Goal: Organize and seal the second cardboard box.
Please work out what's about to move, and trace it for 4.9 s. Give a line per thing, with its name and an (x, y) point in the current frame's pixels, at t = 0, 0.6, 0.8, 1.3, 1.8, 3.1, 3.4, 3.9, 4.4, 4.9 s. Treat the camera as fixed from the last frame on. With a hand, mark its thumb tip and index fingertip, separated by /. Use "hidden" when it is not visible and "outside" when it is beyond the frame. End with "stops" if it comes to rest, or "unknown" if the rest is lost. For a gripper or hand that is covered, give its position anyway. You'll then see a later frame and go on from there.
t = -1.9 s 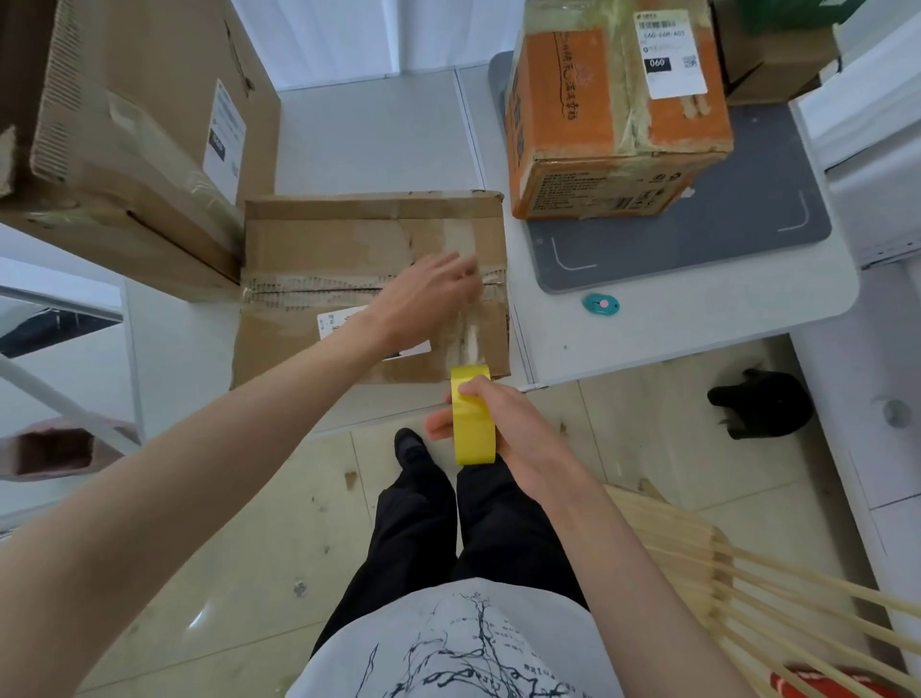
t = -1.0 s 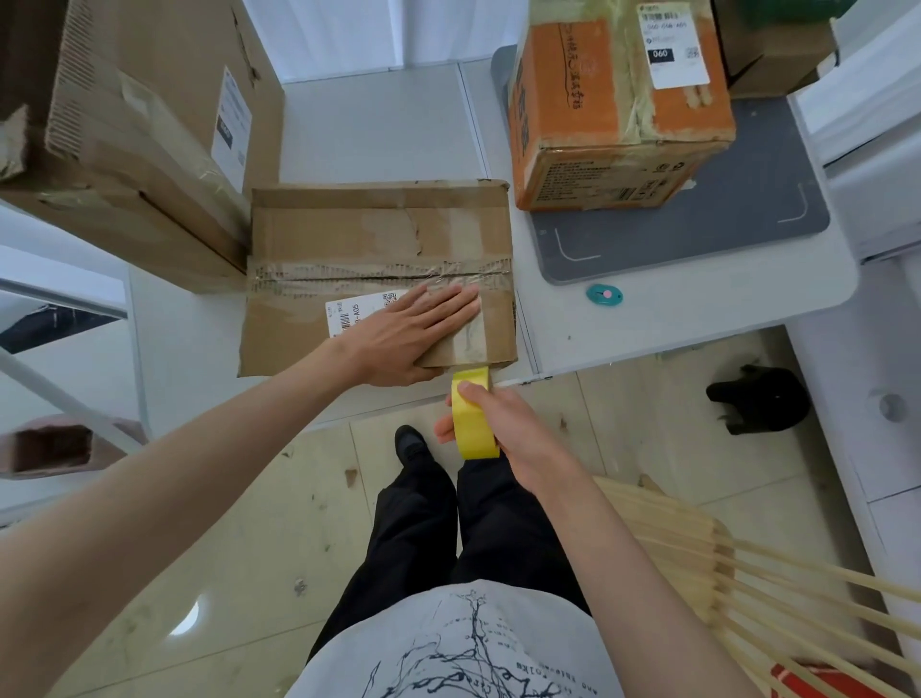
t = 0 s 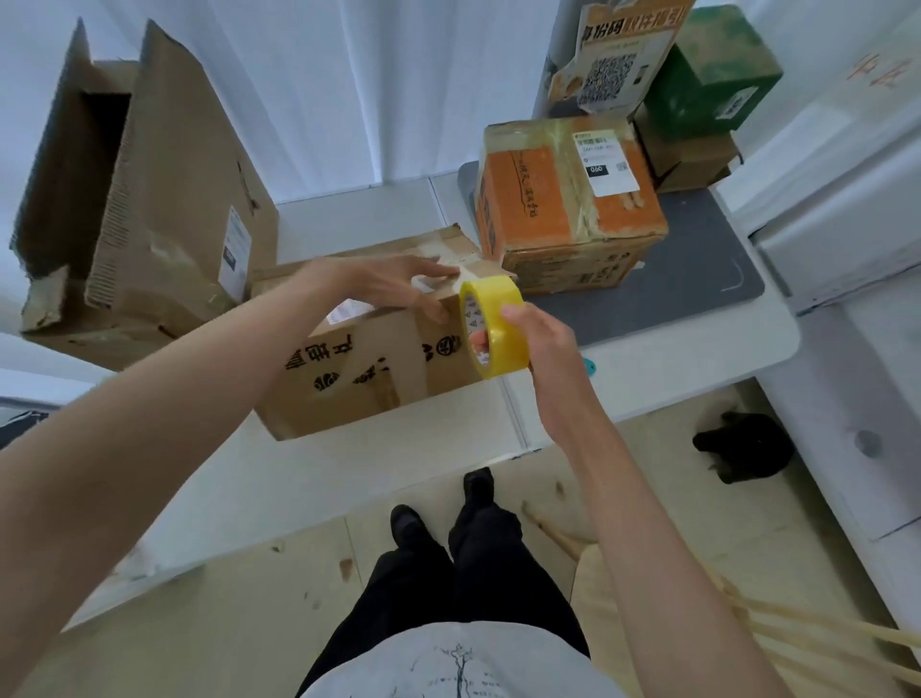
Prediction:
flat brown cardboard box with printed characters: (381, 345) (375, 263) (368, 259) (368, 292) (365, 349) (330, 355) (331, 354) (329, 355) (331, 353) (351, 352)
yellow tape roll: (494, 327) (451, 147) (430, 121) (429, 147) (403, 172) (439, 239) (448, 246) (464, 273) (461, 286) (452, 291)
left hand: (447, 317)/(459, 268) (415, 178)/(432, 174) (399, 161)/(415, 165) (394, 165)/(414, 163) (376, 218)/(398, 215) (314, 250)/(322, 247) (314, 250)/(323, 248) (314, 251)/(325, 250) (321, 248)/(316, 201) (389, 270)/(387, 223)
right hand: (504, 314)/(484, 318) (460, 121)/(451, 154) (417, 114)/(435, 127) (430, 173)/(459, 154) (414, 197)/(439, 185) (460, 236)/(440, 190) (464, 243)/(430, 197) (471, 278)/(450, 240) (467, 294)/(450, 250) (457, 293)/(441, 253)

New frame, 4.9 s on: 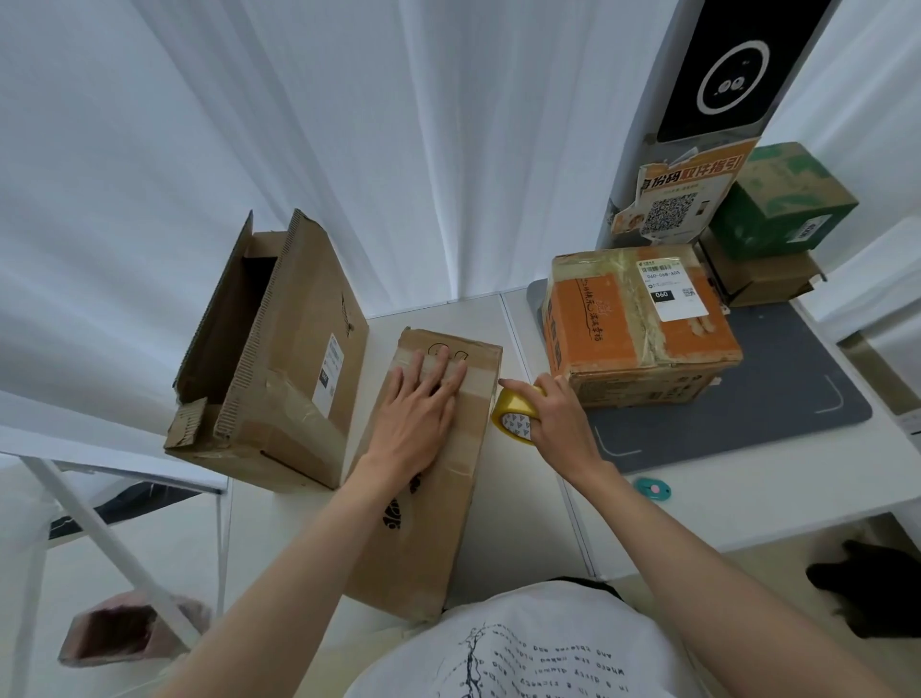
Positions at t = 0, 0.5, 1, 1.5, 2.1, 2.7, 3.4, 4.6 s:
flat brown cardboard box with printed characters: (422, 472) (413, 472) (437, 495) (483, 511) (476, 515) (481, 511) stops
yellow tape roll: (517, 413) (522, 414) (511, 393) (450, 421) (450, 422) (580, 416) (592, 426) (590, 432)
left hand: (460, 397)/(460, 354) (490, 423)/(440, 350) (456, 426)/(411, 364) (420, 462)/(415, 437) (430, 455)/(398, 413) (432, 455)/(399, 412) (431, 456)/(401, 413) (510, 398)/(478, 374)
right hand: (521, 415)/(507, 378) (531, 411)/(540, 383) (528, 396)/(538, 378) (468, 430)/(470, 402) (469, 432)/(470, 406) (609, 419)/(603, 393) (607, 419)/(605, 404) (605, 438)/(602, 415)

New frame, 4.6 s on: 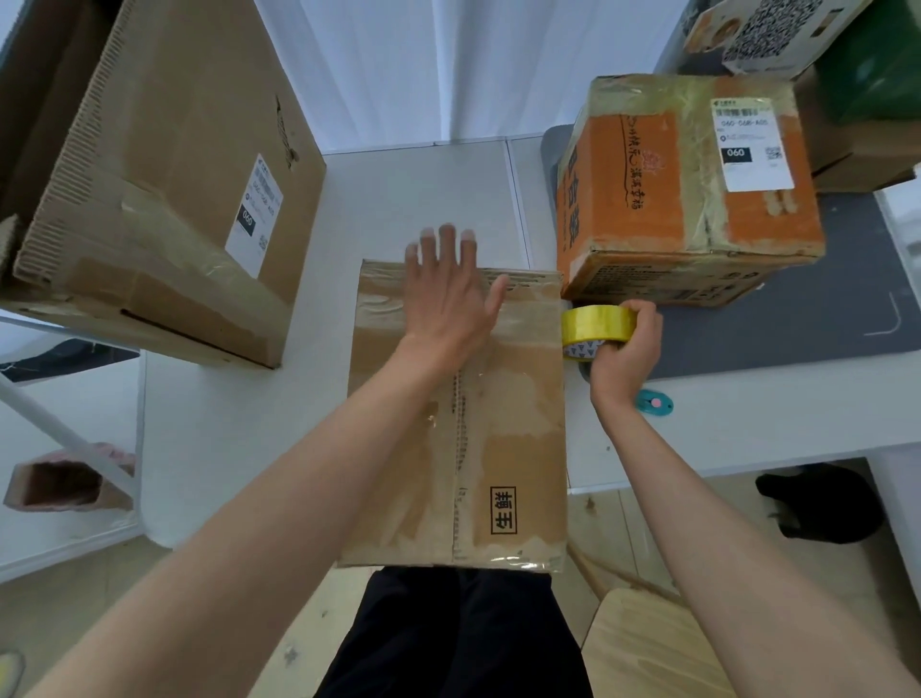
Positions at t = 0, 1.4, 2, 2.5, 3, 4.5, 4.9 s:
flat brown cardboard box with printed characters: (456, 414) (427, 414) (483, 408) (434, 414) (437, 405) (431, 405) (409, 410)
yellow tape roll: (597, 331) (582, 345) (519, 222) (399, 237) (481, 226) (548, 281) (525, 283)
left hand: (503, 276)/(464, 239) (549, 291)/(531, 286) (461, 198)/(452, 210) (369, 231)/(385, 231) (375, 216)/(384, 236) (419, 201)/(391, 205) (475, 281)/(414, 208)
right hand: (614, 340)/(616, 311) (582, 344)/(558, 336) (533, 224)/(541, 219) (416, 239)/(459, 225) (494, 210)/(496, 227) (564, 283)/(559, 261) (492, 300)/(492, 293)

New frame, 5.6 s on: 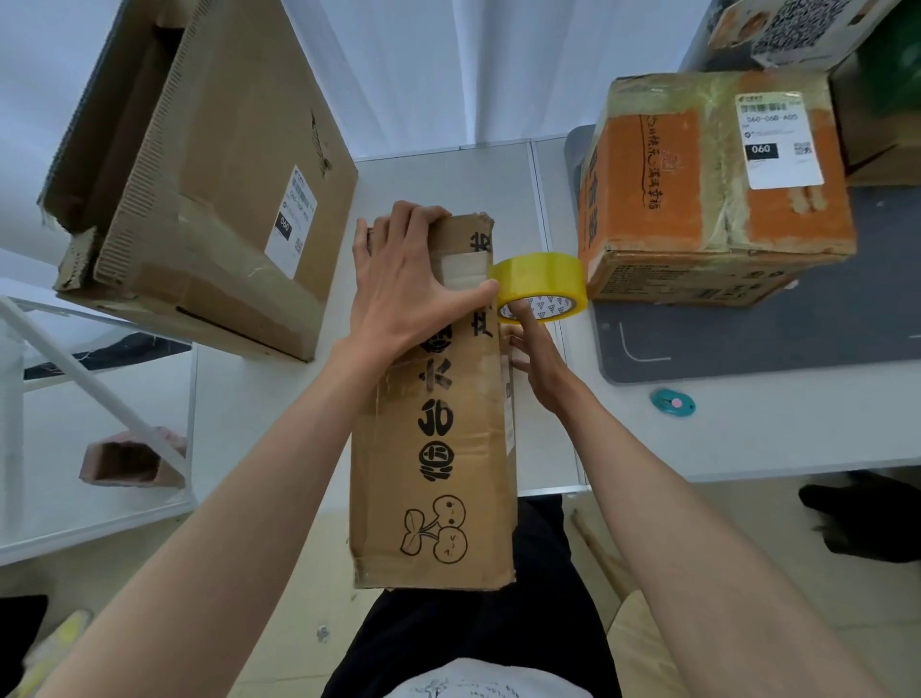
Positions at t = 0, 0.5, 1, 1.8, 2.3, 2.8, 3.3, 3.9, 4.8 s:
flat brown cardboard box with printed characters: (435, 403) (422, 410) (473, 411) (470, 411) (476, 410) stops
yellow tape roll: (538, 286) (528, 290) (415, 305) (481, 305) (472, 303) (531, 273) (534, 282) stops
left hand: (498, 282)/(443, 219) (470, 281)/(434, 222) (372, 311)/(385, 303) (366, 311)/(361, 303) (384, 314)/(372, 319) (386, 312)/(357, 283) (463, 338)/(417, 286) (498, 350)/(455, 294) (465, 250)/(462, 255)
right hand: (508, 296)/(506, 296) (500, 308)/(505, 297) (439, 308)/(510, 277) (504, 304)/(518, 277) (507, 308)/(504, 279) (561, 265)/(559, 241) (565, 280)/(558, 256) (536, 284)/(546, 271) (548, 279)/(549, 269)

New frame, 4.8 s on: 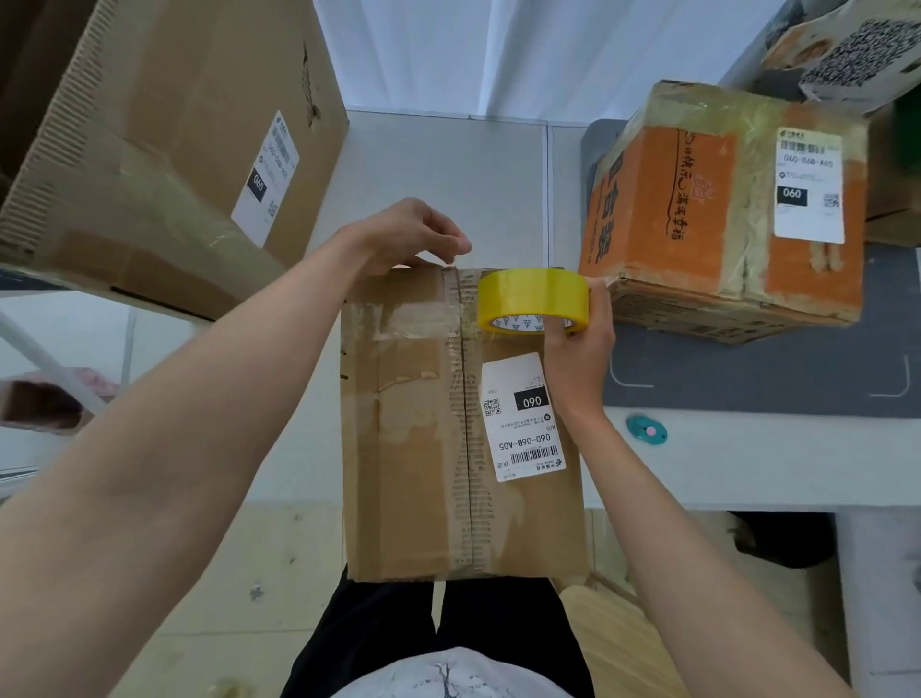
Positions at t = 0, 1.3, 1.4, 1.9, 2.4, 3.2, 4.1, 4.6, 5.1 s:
yellow tape roll: (532, 301) (531, 301) (532, 299) (543, 311) (511, 301) (521, 309) (533, 312) (474, 298) (527, 289)
small teal cutter: (646, 429) (646, 429) (646, 429) (646, 429) (646, 429) (669, 405) (476, 363) (488, 372) (489, 373)
left hand: (467, 249)/(463, 253) (473, 240)/(466, 268) (469, 259)/(454, 289) (472, 290)/(462, 270) (458, 245)/(484, 245) (511, 288)/(529, 288) (551, 293)/(542, 297) (449, 270)/(469, 287) (534, 240)/(541, 244)
right hand: (554, 299)/(558, 289) (556, 303)/(559, 295) (556, 304)/(558, 296) (577, 311)/(571, 305) (556, 342)/(595, 307) (666, 401)/(675, 392) (467, 356)/(478, 347) (481, 365)/(488, 370) (484, 375)/(490, 372)

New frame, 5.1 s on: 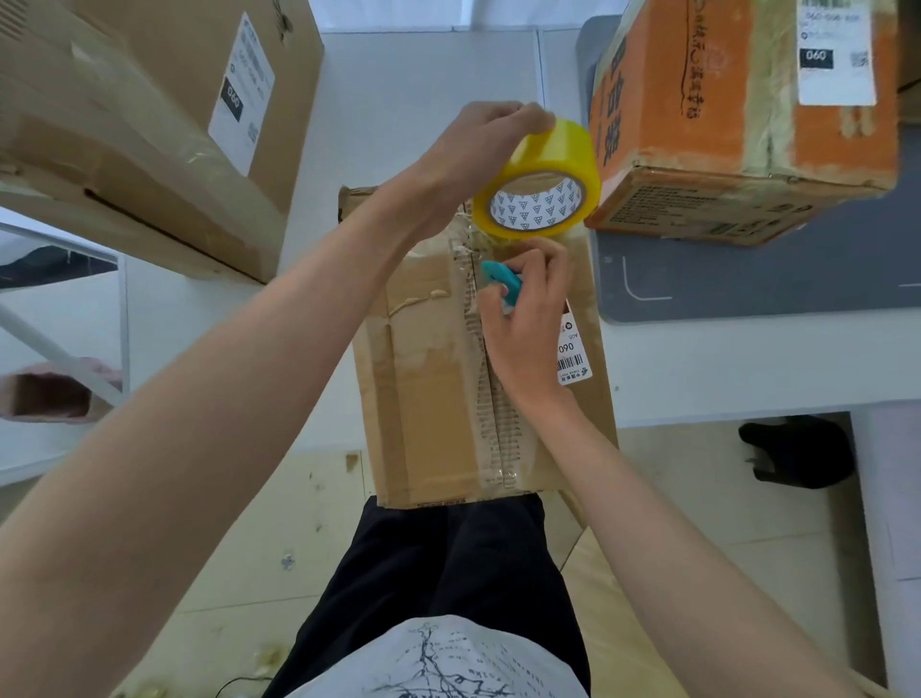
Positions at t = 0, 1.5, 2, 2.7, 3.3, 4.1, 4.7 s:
flat brown cardboard box with printed characters: (476, 345) (476, 345) (476, 345) (476, 345) (488, 336) stops
yellow tape roll: (535, 180) (552, 158) (558, 154) (558, 169) (606, 150) (631, 151) (581, 209)
small teal cutter: (502, 281) (495, 252) (542, 265) (633, 184) (683, 179) (675, 208) (632, 269)
left hand: (540, 116)/(547, 127) (577, 85)/(557, 127) (586, 80)/(554, 124) (494, 179)/(514, 172) (498, 253)/(487, 221) (548, 134)/(552, 178) (573, 117)/(551, 105)
right hand: (497, 286)/(503, 280) (483, 237)/(501, 242) (527, 256)/(542, 264) (593, 148)/(609, 137) (649, 142)/(666, 121) (624, 183)/(646, 175) (594, 240)/(608, 236)

